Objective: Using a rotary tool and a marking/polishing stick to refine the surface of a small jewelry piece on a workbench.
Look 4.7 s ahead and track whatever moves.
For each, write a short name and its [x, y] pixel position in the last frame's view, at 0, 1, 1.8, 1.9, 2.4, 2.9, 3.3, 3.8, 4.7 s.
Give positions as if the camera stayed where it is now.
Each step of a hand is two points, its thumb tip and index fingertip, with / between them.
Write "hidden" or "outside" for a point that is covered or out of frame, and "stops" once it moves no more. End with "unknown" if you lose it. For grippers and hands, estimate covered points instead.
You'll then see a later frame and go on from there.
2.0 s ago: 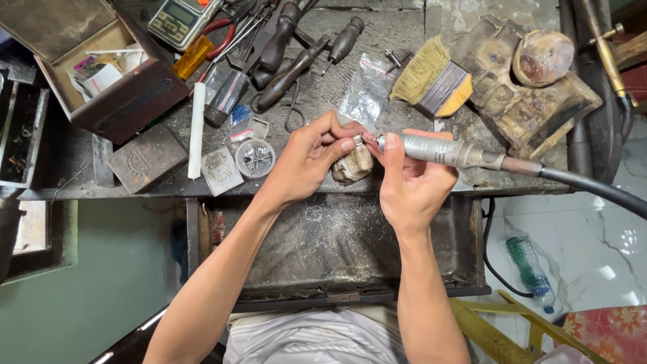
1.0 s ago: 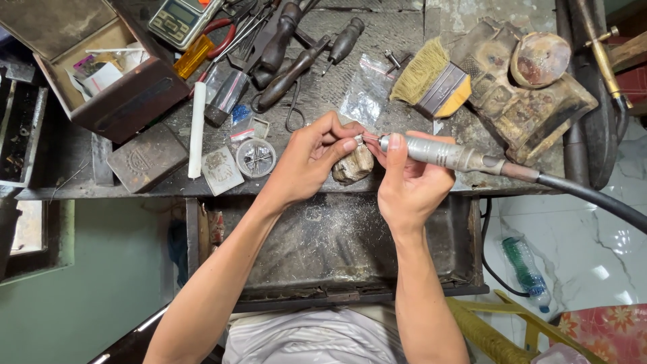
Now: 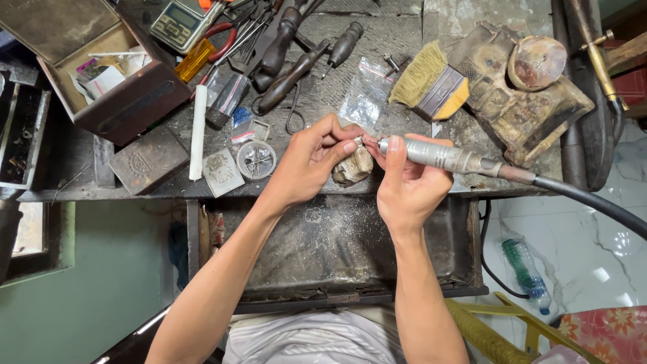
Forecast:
right hand: [395, 140]/[403, 135] [394, 137]/[402, 139] [387, 138]/[396, 138] [386, 138]/[396, 138] [386, 138]/[397, 138] [392, 138]/[400, 139] [397, 137]/[401, 139] [383, 132]/[393, 135] [378, 133]/[388, 136]

